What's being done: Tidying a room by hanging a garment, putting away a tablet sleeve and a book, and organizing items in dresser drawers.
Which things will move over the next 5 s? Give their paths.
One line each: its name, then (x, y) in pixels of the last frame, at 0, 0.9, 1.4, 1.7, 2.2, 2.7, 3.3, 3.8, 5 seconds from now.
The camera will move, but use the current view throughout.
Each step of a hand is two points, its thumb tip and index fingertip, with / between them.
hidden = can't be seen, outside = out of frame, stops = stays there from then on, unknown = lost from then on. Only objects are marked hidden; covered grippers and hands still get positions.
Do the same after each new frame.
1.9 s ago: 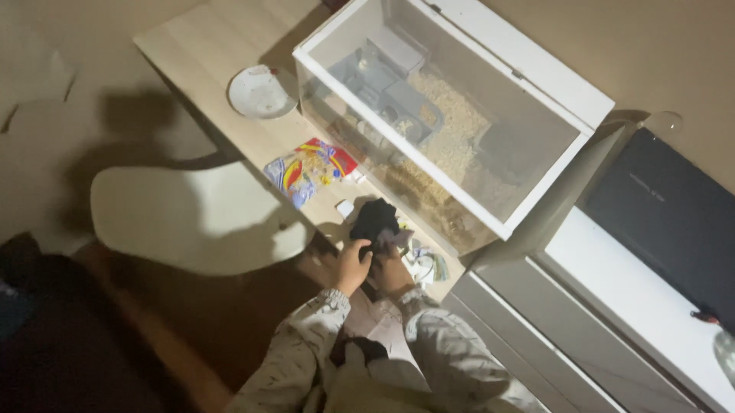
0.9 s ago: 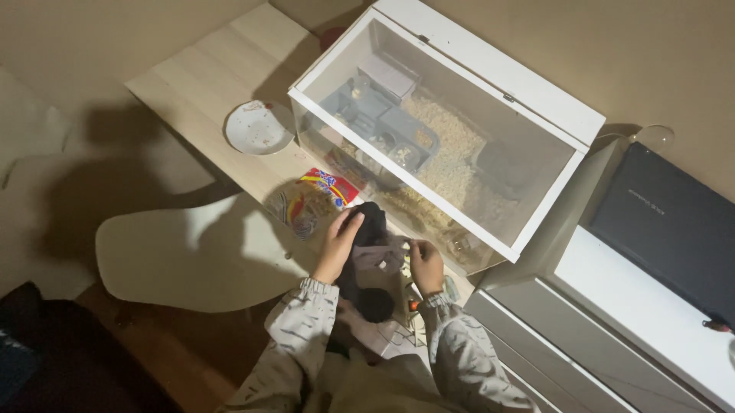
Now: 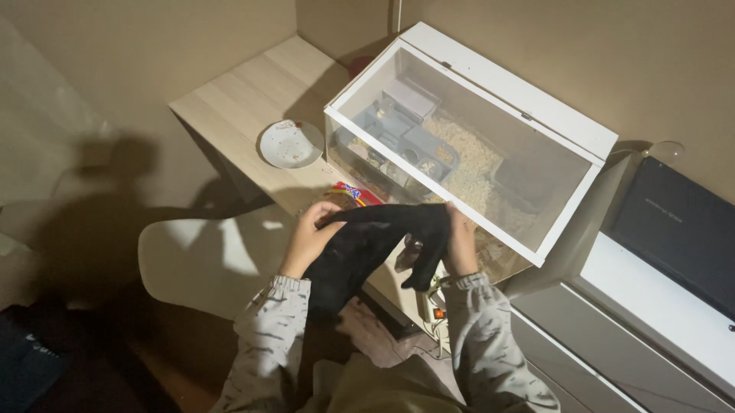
black garment: (365, 241) (411, 238) (415, 257) (416, 237) (439, 303) outside outside outside outside
small mauve cloth: (409, 252) (440, 246) (458, 243) (466, 286) (485, 381) outside outside outside outside
left hand: (343, 223)/(339, 212) (382, 237)/(389, 233) (394, 248)/(395, 251) (378, 218)/(379, 215) (464, 280)/(484, 272) (503, 409)/(505, 403) outside outside outside
right hand: (452, 204)/(437, 210) (481, 201)/(450, 202) (493, 215)/(478, 215) (493, 232)/(483, 233) (477, 284)/(473, 270) outside outside outside outside

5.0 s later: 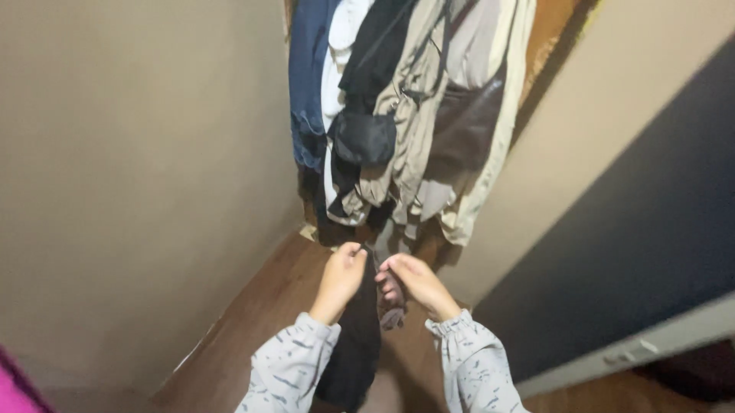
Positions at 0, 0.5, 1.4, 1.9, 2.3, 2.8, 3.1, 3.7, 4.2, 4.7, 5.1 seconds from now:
black garment: (354, 333) (374, 289) (353, 292) (360, 248) (375, 234) (387, 236) (384, 238) (375, 269) stops
small mauve cloth: (392, 305) hidden hidden hidden hidden hidden hidden hidden hidden (404, 197) hidden
left hand: (364, 249)/(364, 250) (375, 252)/(381, 248) (371, 227)/(368, 215) (398, 109)/(405, 109) (404, 72)/(409, 72) (395, 135)/(409, 107) (381, 166)/(389, 134) (439, 118)/(432, 76) (405, 189)/(416, 158) (293, 272)/(265, 231) (149, 355)/(86, 338)
right hand: (392, 260)/(384, 268) (388, 251)/(378, 247) (392, 227)/(396, 217) (445, 105)/(456, 98) (435, 75)/(443, 76) (432, 123)/(433, 100) (435, 166)/(432, 132) (435, 204)/(429, 172) (416, 214)/(418, 190) (319, 268)/(317, 226) (162, 332)/(131, 293)

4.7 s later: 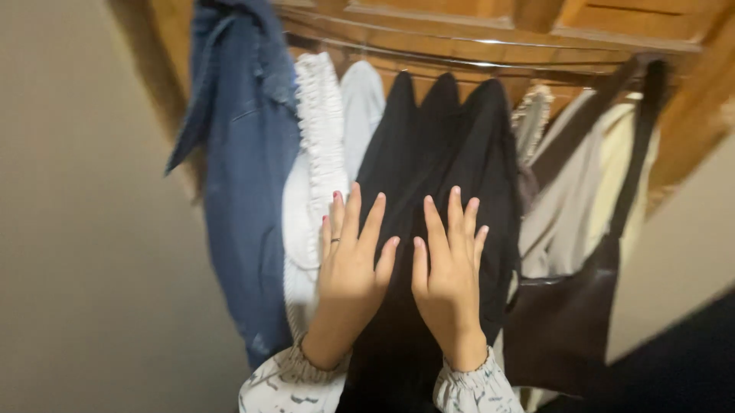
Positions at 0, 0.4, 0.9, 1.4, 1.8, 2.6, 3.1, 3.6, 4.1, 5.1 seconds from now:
left hand: (394, 241)/(379, 196) (256, 284)/(213, 251) outside outside unknown
right hand: (420, 242)/(429, 201) (269, 267)/(254, 223) outside/(67, 406) outside unknown

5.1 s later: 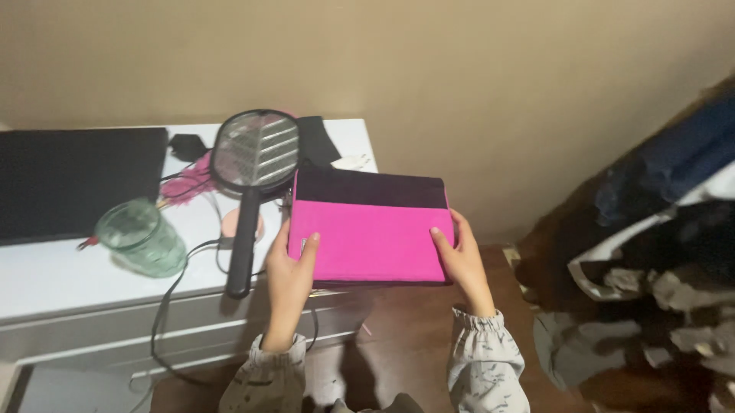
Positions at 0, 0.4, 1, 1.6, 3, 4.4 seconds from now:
pink and black tablet sleeve: (371, 227) (563, 312) outside hidden hidden hidden
left hand: (314, 234)/(304, 218) (492, 277)/(489, 235) outside unknown
right hand: (433, 229)/(446, 210) outside/(710, 352) outside unknown

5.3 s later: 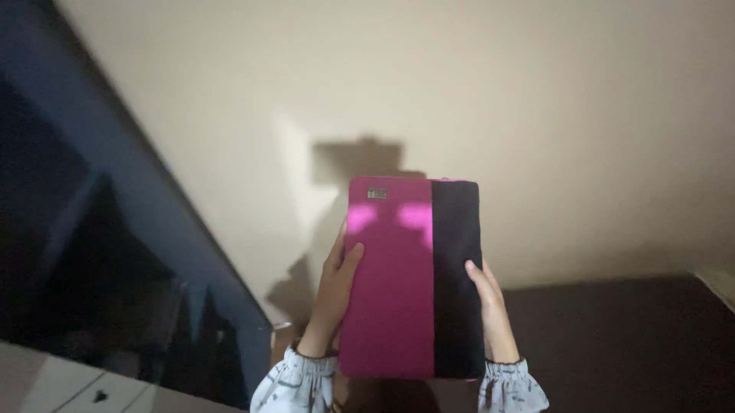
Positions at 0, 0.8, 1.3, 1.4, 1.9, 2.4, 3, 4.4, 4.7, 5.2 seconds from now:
pink and black tablet sleeve: (412, 278) (255, 381) (251, 350) (253, 347) (262, 368) (287, 374) (275, 396) outside outside hidden
light wood sliding cabinet door: (75, 388) (75, 388) hidden hidden outside outside outside hidden hidden hidden
left hand: (359, 245)/(352, 219) (156, 400)/(117, 361) outside outside outside outside outside unknown
right hand: (471, 264)/(467, 245) (306, 311)/(289, 277) (285, 289)/(254, 256) (280, 287)/(245, 253) (280, 309)/(238, 279) (301, 322)/(257, 292) (283, 333)/(239, 312) (104, 339)/(26, 266) (27, 337)/outside outside

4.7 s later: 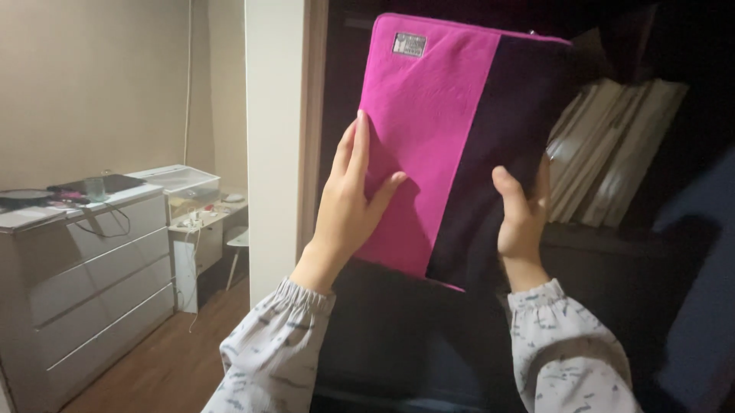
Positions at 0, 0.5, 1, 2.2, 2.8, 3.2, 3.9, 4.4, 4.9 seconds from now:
pink and black tablet sleeve: (457, 149) (413, 108) (393, 108) (340, 147) (340, 147) hidden hidden hidden hidden
left hand: (403, 175)/(359, 112) (378, 123)/(336, 64) (376, 144)/(349, 102) (405, 201)/(365, 159) (437, 235)/(414, 191) (497, 276)/(493, 238) (727, 374)/outside outside unknown
right hand: (502, 171)/(525, 130) (482, 110)/(525, 78) (450, 110)/(485, 80) (425, 187)/(441, 154) (463, 226)/(477, 193) (525, 277)/(543, 249) outside outside unknown

